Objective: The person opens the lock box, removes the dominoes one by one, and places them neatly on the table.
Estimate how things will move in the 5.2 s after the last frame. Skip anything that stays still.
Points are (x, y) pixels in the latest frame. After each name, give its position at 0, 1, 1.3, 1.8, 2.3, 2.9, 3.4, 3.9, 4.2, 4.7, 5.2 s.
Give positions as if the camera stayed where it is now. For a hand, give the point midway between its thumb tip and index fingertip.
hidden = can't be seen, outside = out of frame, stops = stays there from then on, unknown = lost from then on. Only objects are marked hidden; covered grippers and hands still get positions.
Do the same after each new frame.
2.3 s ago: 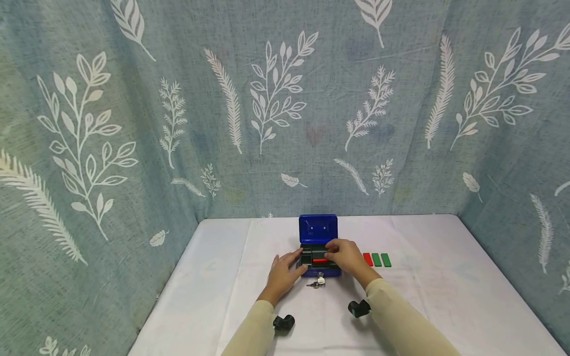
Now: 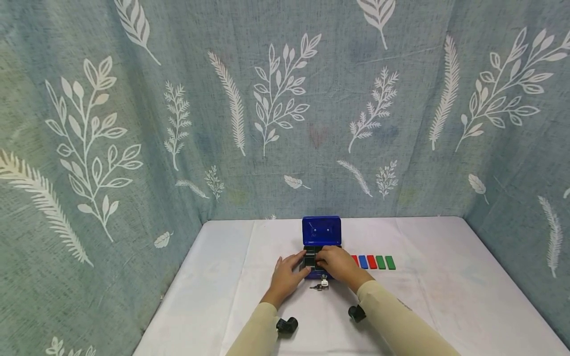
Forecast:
red domino: hidden hidden hidden (321, 263) (323, 261) (323, 255) (326, 253) (330, 251) (332, 251) (334, 252) (337, 253)
right hand: (306, 262) (307, 263) (306, 263) (308, 263) (308, 262) (311, 250) (315, 247) (318, 244) (320, 245) (323, 246) (325, 246)

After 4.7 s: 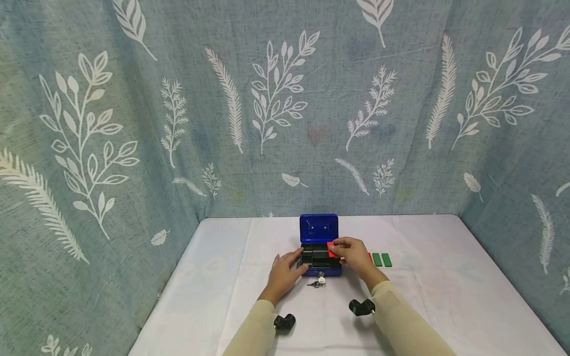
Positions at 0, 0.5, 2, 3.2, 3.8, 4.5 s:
red domino: (331, 249) (334, 250) (347, 250) (360, 251) (371, 251) (380, 252)
right hand: (320, 243) (323, 244) (335, 245) (347, 245) (358, 245) (368, 247)

